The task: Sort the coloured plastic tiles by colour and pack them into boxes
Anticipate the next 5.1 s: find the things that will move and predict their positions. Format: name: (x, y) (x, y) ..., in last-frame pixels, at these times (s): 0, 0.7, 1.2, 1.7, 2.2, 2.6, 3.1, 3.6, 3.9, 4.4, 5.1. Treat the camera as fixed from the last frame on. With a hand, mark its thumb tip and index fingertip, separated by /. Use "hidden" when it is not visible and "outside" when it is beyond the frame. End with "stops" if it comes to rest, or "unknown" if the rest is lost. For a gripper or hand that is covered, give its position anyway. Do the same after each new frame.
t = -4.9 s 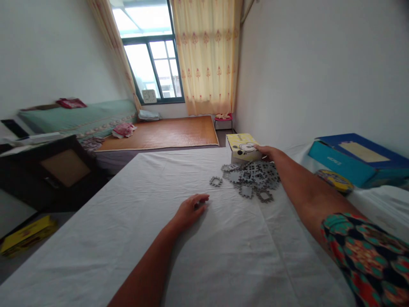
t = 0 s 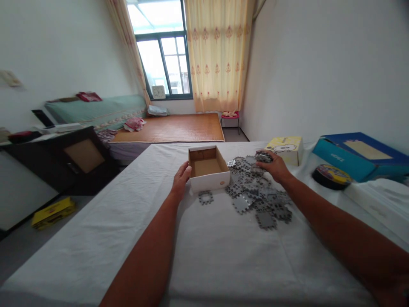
handful of grey plastic tiles: (263, 158) (210, 167) (210, 168) (210, 168) (210, 168) (210, 168) (210, 168) hidden hidden hidden hidden
handful of grey plastic tiles: hidden hidden hidden (234, 169) (236, 174) (240, 171) (217, 147) (210, 168) stops
left hand: (190, 167)/(190, 162) (202, 179)/(205, 177) stops
right hand: (255, 162)/(257, 152) (214, 170)/(204, 161) (231, 166)/(230, 155) (234, 178)/(229, 166) (242, 185)/(231, 172) (246, 178)/(235, 170) (215, 153)/(212, 141) (240, 155)/(240, 148) (244, 165)/(245, 156) (259, 186)/(247, 171) (262, 180)/(255, 171)

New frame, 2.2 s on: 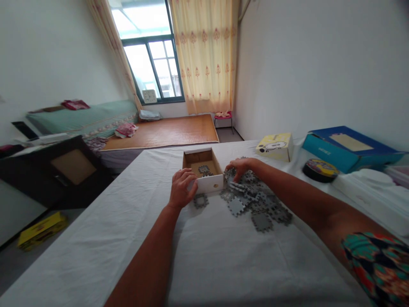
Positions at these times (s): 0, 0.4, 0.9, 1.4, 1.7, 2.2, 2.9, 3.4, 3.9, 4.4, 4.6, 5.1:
handful of grey plastic tiles: (231, 175) (234, 171) (209, 149) (203, 171) (203, 171) (203, 171) (203, 171) (203, 171) hidden hidden hidden hidden
handful of grey plastic tiles: hidden hidden hidden hidden hidden (248, 177) (254, 172) (239, 153) (200, 170) stops
right hand: (237, 185)/(226, 173) (240, 178)/(229, 170) (208, 156)/(204, 144) (233, 156)/(233, 148) (237, 165)/(239, 156) (254, 185)/(242, 171) (255, 179)/(249, 170) (235, 153)/(234, 147) (218, 158)/(218, 156) (233, 194)/(227, 178) (237, 187)/(234, 178) (240, 206)/(227, 178)

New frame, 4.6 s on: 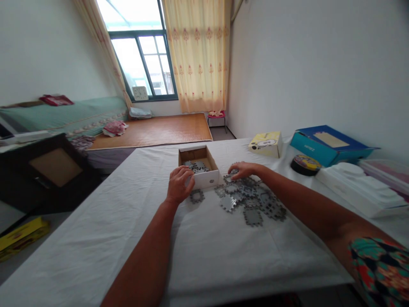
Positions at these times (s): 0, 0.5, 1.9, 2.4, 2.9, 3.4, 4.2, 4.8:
handful of grey plastic tiles: hidden hidden (232, 178) (234, 173) (244, 164) (197, 166) stops
right hand: (231, 183)/(228, 175) (235, 200)/(221, 174) (236, 186)/(226, 175) (240, 180)/(229, 170) (241, 170)/(238, 158) (198, 150)/(200, 139) (265, 206)/(243, 175) (255, 193)/(246, 177)

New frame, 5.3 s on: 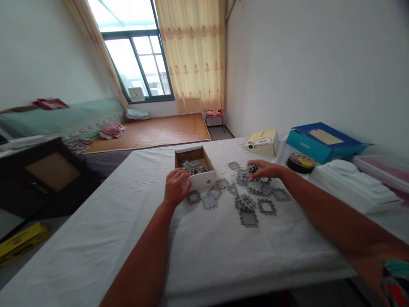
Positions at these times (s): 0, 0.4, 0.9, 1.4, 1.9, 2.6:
handful of grey plastic tiles: (252, 170) (211, 145) (194, 165) stops
handful of grey plastic tiles: (245, 204) (245, 204) (245, 204) (237, 184) (238, 178) (241, 174)
right hand: (249, 180)/(248, 171) (200, 150)/(206, 144) (244, 208)/(225, 178) (237, 197)/(230, 176) (237, 186)/(233, 175) (240, 179)/(239, 170)

